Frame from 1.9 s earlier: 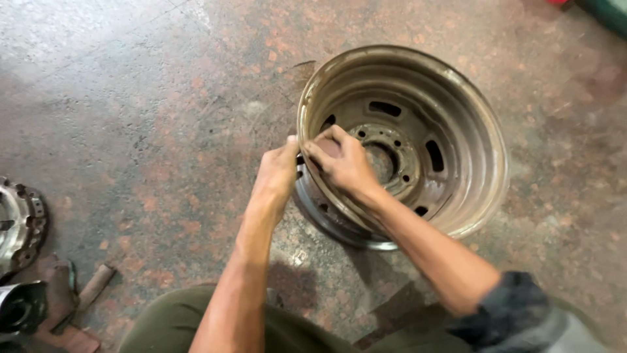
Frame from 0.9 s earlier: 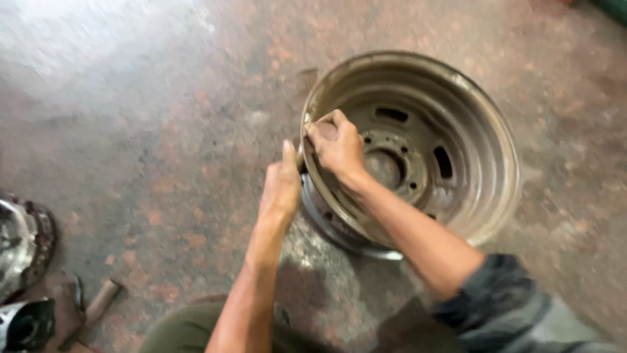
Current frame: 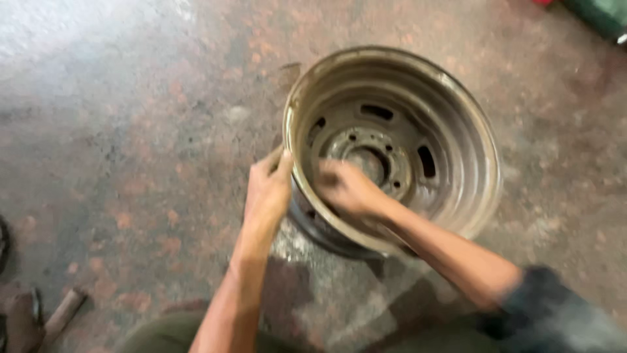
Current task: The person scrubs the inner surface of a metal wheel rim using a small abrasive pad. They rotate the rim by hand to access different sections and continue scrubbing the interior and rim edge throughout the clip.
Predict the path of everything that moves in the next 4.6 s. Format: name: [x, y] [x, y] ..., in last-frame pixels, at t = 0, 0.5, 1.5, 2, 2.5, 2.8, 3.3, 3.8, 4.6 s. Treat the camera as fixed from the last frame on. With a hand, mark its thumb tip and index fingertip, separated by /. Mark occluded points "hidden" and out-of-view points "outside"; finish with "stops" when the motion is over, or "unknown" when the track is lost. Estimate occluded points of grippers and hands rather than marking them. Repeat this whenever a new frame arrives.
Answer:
metal wheel rim: [392, 150] [393, 151] [395, 145] [394, 138] [396, 138] [399, 144] [399, 142] [399, 144] [401, 153]
folded brown sandpaper pad: [328, 180] [360, 206] [312, 154] [309, 143] [312, 139] [316, 140] [306, 114] [308, 107] [368, 196]
left hand: [290, 149]/[292, 140] [289, 148]/[293, 141] [286, 152]/[298, 151] [272, 139]/[301, 150] [277, 137]/[301, 165] [287, 149]/[300, 165] [287, 151]/[297, 167] [285, 149]/[300, 166] [284, 147]/[290, 174]
right hand: [309, 196]/[307, 184] [349, 217]/[347, 207] [295, 161]/[296, 156] [293, 141]/[298, 141] [296, 142]/[300, 139] [298, 142]/[301, 136] [292, 102]/[297, 105] [292, 105]/[298, 106] [351, 196]/[352, 191]

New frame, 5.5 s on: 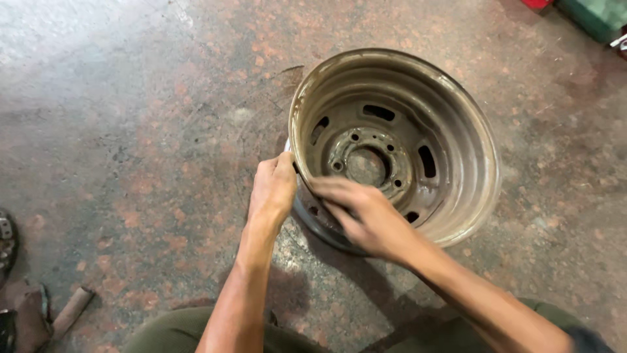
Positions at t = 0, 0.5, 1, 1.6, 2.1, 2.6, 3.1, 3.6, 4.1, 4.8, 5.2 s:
folded brown sandpaper pad: [338, 204] [343, 215] [352, 221] [333, 197] [334, 195] [396, 189] [366, 179] [342, 183] [323, 161] [310, 124] [305, 110]
left hand: [287, 152]/[297, 170] [281, 153]/[297, 175] [281, 153]/[296, 161] [288, 148]/[294, 143] [286, 141]/[296, 138] [331, 195]/[323, 178] [302, 156]/[295, 140] [298, 163]/[300, 141] [290, 164]/[299, 166] [289, 154]/[297, 149] [289, 157]/[296, 145]
right hand: [331, 208]/[312, 189] [345, 221]/[318, 198] [360, 228]/[324, 205] [332, 196]/[301, 175] [343, 193]/[300, 169] [401, 193]/[386, 182] [359, 183]/[364, 172] [330, 191]/[335, 185] [308, 174]/[322, 172] [300, 116]/[304, 120] [299, 98]/[303, 104]

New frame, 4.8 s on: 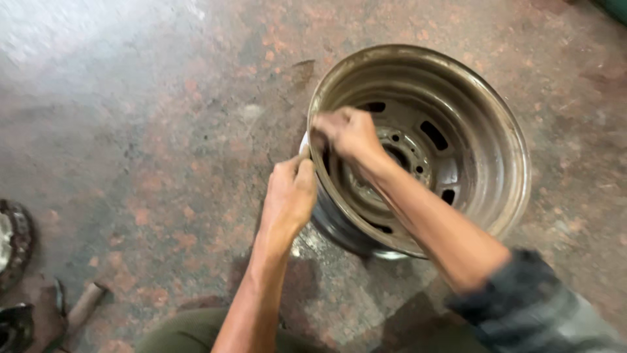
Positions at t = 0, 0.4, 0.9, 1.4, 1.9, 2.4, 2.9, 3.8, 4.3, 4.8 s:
metal wheel rim: [417, 151] [418, 153] [418, 153] [427, 160] [417, 161] [420, 155] [418, 151] [420, 163] stops
folded brown sandpaper pad: [326, 126] [321, 112] [325, 127] [333, 120] [334, 175] [331, 130] [335, 154] [370, 167] [376, 181] [383, 186]
left hand: [306, 161]/[313, 154] [306, 164]/[312, 150] [308, 159]/[314, 146] [314, 162]/[319, 149] [304, 160]/[314, 150] [314, 155]/[321, 164] [311, 153]/[317, 166] [362, 165]/[350, 144] [371, 173]/[354, 165] [375, 177]/[363, 170]
right hand: [316, 119]/[320, 122] [315, 99]/[319, 105] [310, 117]/[315, 123] [321, 109]/[327, 116] [331, 170]/[331, 176] [319, 144]/[317, 144] [323, 148]/[318, 147] [380, 177]/[364, 143] [399, 176]/[373, 160] [394, 183]/[373, 163]

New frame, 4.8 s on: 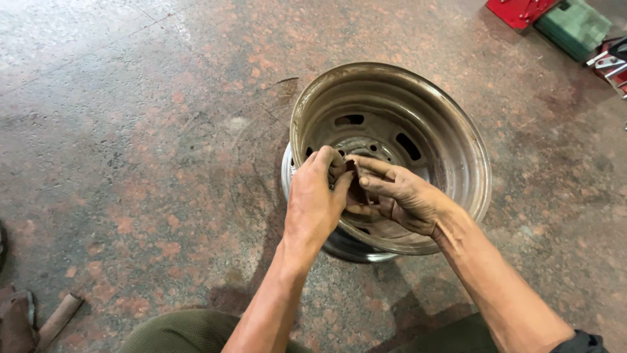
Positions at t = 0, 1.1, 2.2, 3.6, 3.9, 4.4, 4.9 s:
metal wheel rim: [388, 161] [389, 163] [389, 154] [386, 154] [387, 152] [383, 155] [380, 146]
folded brown sandpaper pad: [356, 182] [379, 156] [332, 196] [306, 137] [339, 197] [325, 185] [333, 189]
left hand: [348, 174]/[337, 167] [390, 187]/[375, 160] [291, 143]/[286, 138] [279, 159]/[287, 139] [283, 151]/[293, 152] [281, 150]/[289, 159] [280, 144]/[290, 151]
right hand: [365, 179]/[347, 163] [388, 145]/[399, 113] [311, 168]/[311, 172] [291, 128]/[302, 133] [323, 197]/[326, 189] [311, 183]/[316, 179] [319, 194]/[316, 183]

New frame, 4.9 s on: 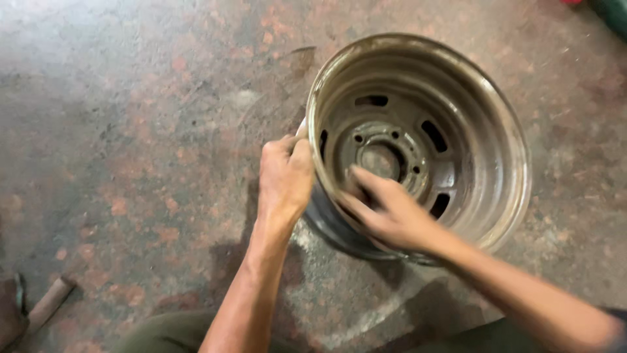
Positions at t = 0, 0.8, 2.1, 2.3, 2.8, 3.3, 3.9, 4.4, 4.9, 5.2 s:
metal wheel rim: [417, 147] [419, 138] [422, 155] [418, 144] [422, 145] [417, 149] [425, 154] [429, 167] [426, 159] [416, 148]
folded brown sandpaper pad: [359, 193] [350, 169] [332, 132] [370, 199] [378, 206] [384, 218] [420, 217] [395, 239] [340, 159] [367, 200]
left hand: [302, 140]/[312, 146] [313, 140]/[306, 116] [315, 149]/[309, 122] [313, 147]/[307, 119] [315, 146]/[308, 120] [310, 150]/[304, 125] [345, 204]/[318, 174] [322, 164]/[311, 139] [317, 157]/[309, 135] [311, 154]/[304, 133]
right hand: [344, 199]/[340, 184] [336, 169]/[339, 155] [317, 126]/[326, 129] [356, 209]/[359, 200] [357, 211]/[365, 207] [365, 224]/[369, 215] [403, 213]/[408, 219] [377, 224]/[375, 222] [321, 154]/[325, 150] [347, 208]/[344, 196]

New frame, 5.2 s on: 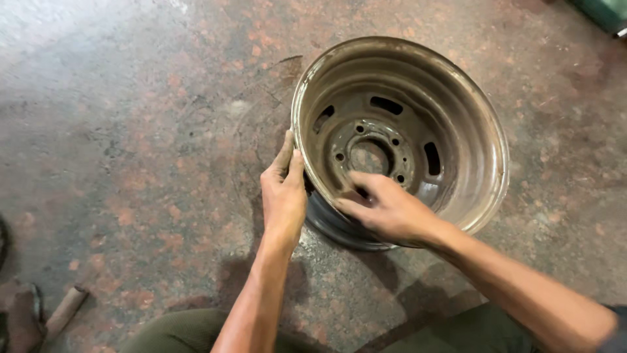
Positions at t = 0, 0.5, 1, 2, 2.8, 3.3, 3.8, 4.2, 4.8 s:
metal wheel rim: [400, 142] [401, 142] [398, 142] [402, 150] [412, 156] [405, 144] [406, 151] [405, 152] [410, 147]
folded brown sandpaper pad: [355, 194] [352, 198] [368, 207] [371, 219] [422, 204] [353, 191] [316, 150] [313, 141] [316, 127]
left hand: [300, 151]/[292, 132] [300, 154]/[293, 135] [299, 152]/[291, 134] [296, 156]/[289, 135] [337, 198]/[316, 175] [302, 156]/[294, 137] [301, 168]/[294, 148] [301, 171]/[296, 144] [298, 173]/[297, 141]
right hand: [336, 203]/[333, 191] [332, 199]/[339, 196] [344, 207]/[350, 203] [350, 224]/[349, 214] [417, 208]/[420, 198] [347, 200]/[346, 198] [300, 146]/[308, 150] [300, 141]/[310, 146] [300, 125]/[307, 126]

